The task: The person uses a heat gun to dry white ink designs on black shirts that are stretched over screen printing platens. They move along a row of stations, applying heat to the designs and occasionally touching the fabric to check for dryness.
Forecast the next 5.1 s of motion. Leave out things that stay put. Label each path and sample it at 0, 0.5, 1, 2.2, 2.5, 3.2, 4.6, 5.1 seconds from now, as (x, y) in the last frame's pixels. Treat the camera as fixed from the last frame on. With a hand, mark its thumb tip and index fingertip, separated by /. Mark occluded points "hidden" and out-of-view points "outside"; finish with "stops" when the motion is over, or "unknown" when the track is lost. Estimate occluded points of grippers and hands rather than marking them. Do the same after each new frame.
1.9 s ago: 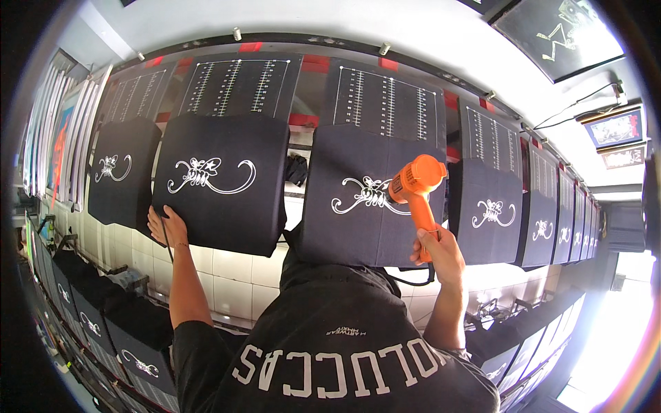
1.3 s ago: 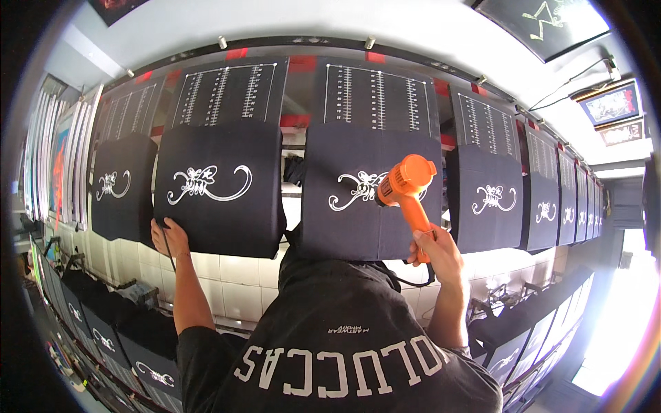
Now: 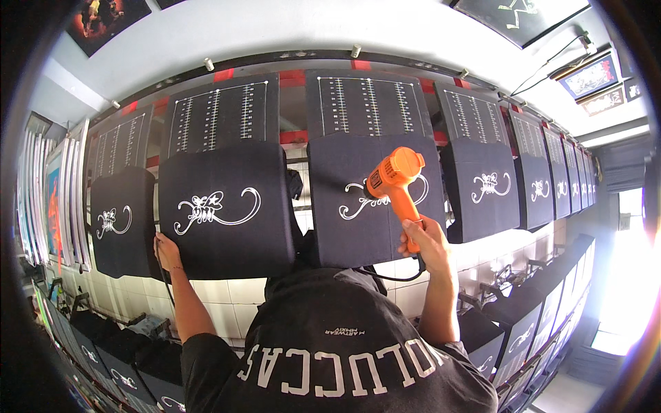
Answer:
orange heat gun: (396, 183) (387, 188) (395, 193) (367, 200) (365, 195) (380, 205) (230, 179) (240, 180)
black power cord: (162, 271) (163, 271) (164, 269) (167, 275) (166, 278) (152, 306) (118, 292) (116, 292)
left hand: (158, 233)/(159, 238) (158, 232)/(160, 237) (158, 231)/(158, 235) (158, 233)/(159, 237) (155, 241)/(154, 240) (152, 280)/(149, 280) (107, 266)/(121, 266) (111, 270)/(122, 276)
right hand: (406, 219)/(402, 226) (397, 229)/(396, 233) (401, 234)/(401, 238) (381, 246)/(381, 246) (378, 240)/(377, 240) (396, 247)/(393, 249) (232, 219)/(241, 228) (240, 222)/(248, 230)

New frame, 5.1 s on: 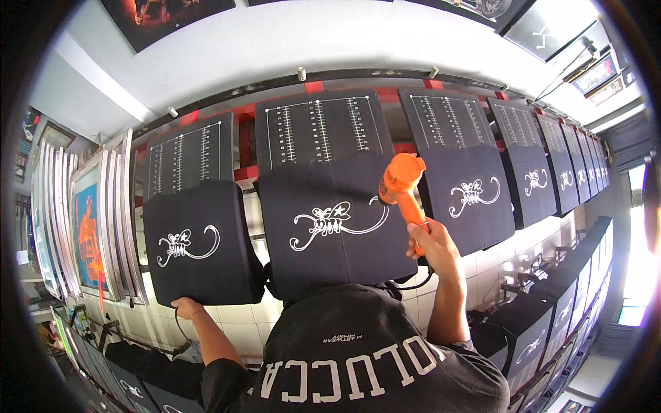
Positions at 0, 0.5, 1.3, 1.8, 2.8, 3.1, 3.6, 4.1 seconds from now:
orange heat gun: (402, 187) (411, 197) (404, 216) (382, 222) (346, 200) (357, 190) (357, 192) (352, 201)
black power cord: (180, 325) (180, 329) (181, 329) (182, 328) (160, 325) (165, 318) stops
left hand: (173, 301)/(184, 307) (180, 306)/(183, 305) (172, 304)/(180, 305) (172, 303)/(181, 303) (146, 303)/(155, 304) (150, 285)/(152, 292) stops
right hand: (411, 224)/(410, 231) (419, 235)/(417, 241) (417, 256)/(413, 258) (397, 264)/(396, 266) (359, 238)/(360, 242) (367, 227)/(367, 232) (362, 232)/(363, 237) (363, 241)/(363, 246)

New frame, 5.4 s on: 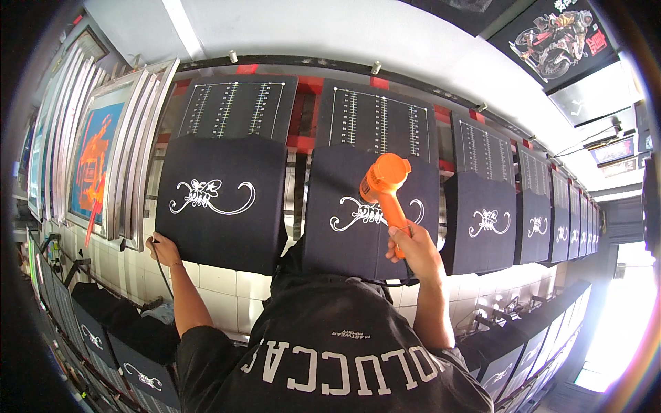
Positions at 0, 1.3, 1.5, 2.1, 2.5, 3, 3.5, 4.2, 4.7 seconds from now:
orange heat gun: (385, 188) (359, 189) (364, 186) (393, 199) (405, 202) (407, 204) (410, 206) (412, 218) (397, 209)
black power cord: (160, 267) (190, 283) (190, 283) (187, 285) (186, 284) (181, 279) (155, 268) stops
left hand: (154, 232)/(150, 238) (177, 245)/(180, 260) (178, 245)/(183, 259) (177, 246)/(181, 260) (177, 246)/(186, 255) (173, 244)/(176, 258) (156, 232)/(147, 238) stops
right hand: (392, 228)/(389, 233) (377, 231)/(376, 234) (381, 227)/(379, 230) (405, 240)/(402, 240) (413, 243)/(410, 245) unknown

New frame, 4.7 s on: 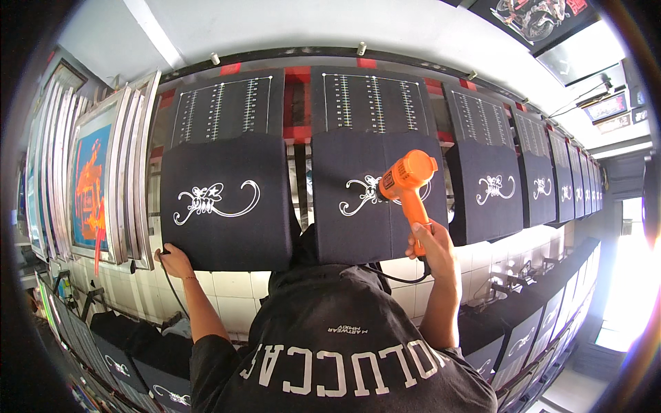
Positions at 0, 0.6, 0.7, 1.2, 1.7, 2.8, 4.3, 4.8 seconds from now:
orange heat gun: (406, 185) (392, 184) (388, 183) (400, 187) (384, 195) (359, 191) (424, 188) (204, 180)
black power cord: (168, 279) (173, 276) (176, 276) (181, 275) (180, 277) (182, 279) (177, 278) (174, 284)
left hand: (165, 244)/(157, 250) (169, 243)/(157, 248) (171, 241)/(158, 245) (175, 239)/(160, 243) (174, 239)/(160, 245) (174, 239)/(160, 245) (171, 242)/(164, 250) (168, 246)/(175, 248)
right hand: (414, 224)/(411, 230) (405, 225)/(401, 228) (398, 225)/(395, 228) (407, 229)/(406, 233) (403, 236)/(399, 237) (383, 233)/(381, 234) (421, 231)/(417, 227) (221, 215)/(230, 220)

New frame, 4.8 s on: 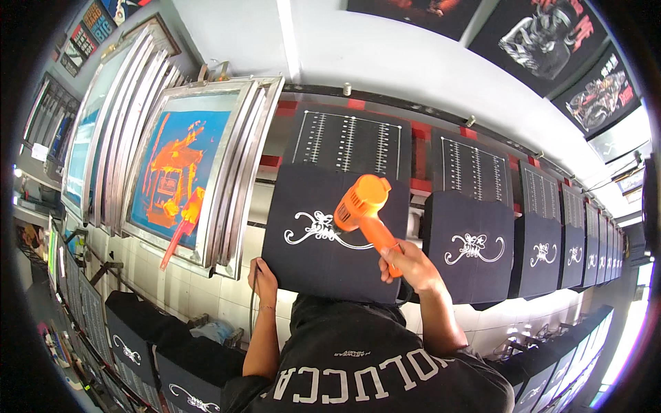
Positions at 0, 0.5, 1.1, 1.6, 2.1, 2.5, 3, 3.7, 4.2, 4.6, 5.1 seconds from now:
orange heat gun: (364, 212) (386, 207) (386, 208) (395, 210) (401, 220) (399, 229) (383, 236) (357, 233) (341, 217) (337, 222) (316, 218)
black power cord: (253, 297) (241, 284) (241, 270) (240, 270) (235, 285) (250, 297) (214, 299) (213, 326) (213, 343) (199, 341) (193, 334)
left hand: (258, 259)/(261, 262) (261, 249)/(268, 257) (264, 234)/(271, 243) (264, 234)/(271, 242) (255, 248)/(265, 257) (227, 302)/(238, 300) (164, 320)/(174, 310) (149, 364)/(151, 353) (148, 372)/(148, 360) (146, 389)/(144, 377) (132, 399)/(129, 389)
right hand: (384, 248)/(380, 254) (391, 245)/(391, 253) (387, 246)/(387, 255) (395, 248)/(395, 259) (401, 259)/(401, 267) (402, 271)/(401, 275) (394, 279)/(393, 280) (376, 273)/(376, 273) (358, 256)/(360, 258) (356, 262)/(358, 262) (334, 256)/(338, 259)

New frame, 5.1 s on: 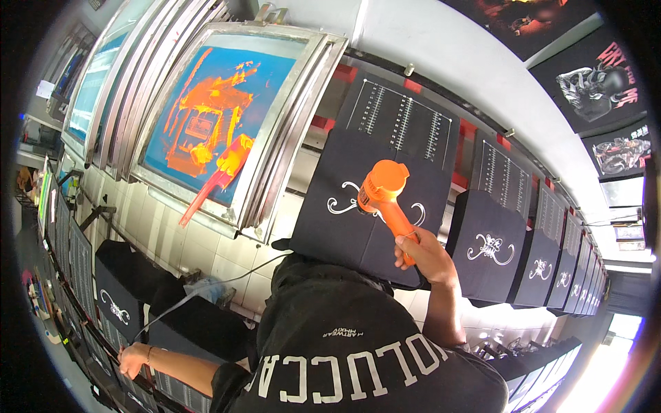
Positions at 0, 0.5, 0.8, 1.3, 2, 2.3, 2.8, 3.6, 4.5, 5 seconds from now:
orange heat gun: (383, 194) (388, 169) (393, 179) (410, 186) (419, 186) (408, 184) (381, 178) (360, 170) (390, 191) (379, 193)
black power cord: (194, 294) (174, 264) (194, 246) (241, 275) (254, 280) (255, 277) (257, 277) (242, 274) (232, 285) (244, 298)
left hand: (122, 369)/(119, 357) (86, 292)/(96, 283) (114, 245)/(125, 246) (213, 249)/(222, 258) (234, 267)/(241, 272) (237, 262)/(242, 268) (242, 263)/(247, 269) (223, 262)/(228, 267) (204, 311)/(203, 317) (220, 334)/(218, 338)
right hand: (399, 236)/(395, 239) (393, 209)/(391, 215) (399, 219)/(398, 226) (413, 225)/(410, 232) (421, 225)/(417, 232) (408, 225)/(404, 232) (382, 220)/(381, 226) (365, 212)/(365, 219) (396, 232)/(393, 237) (388, 235)/(386, 236)

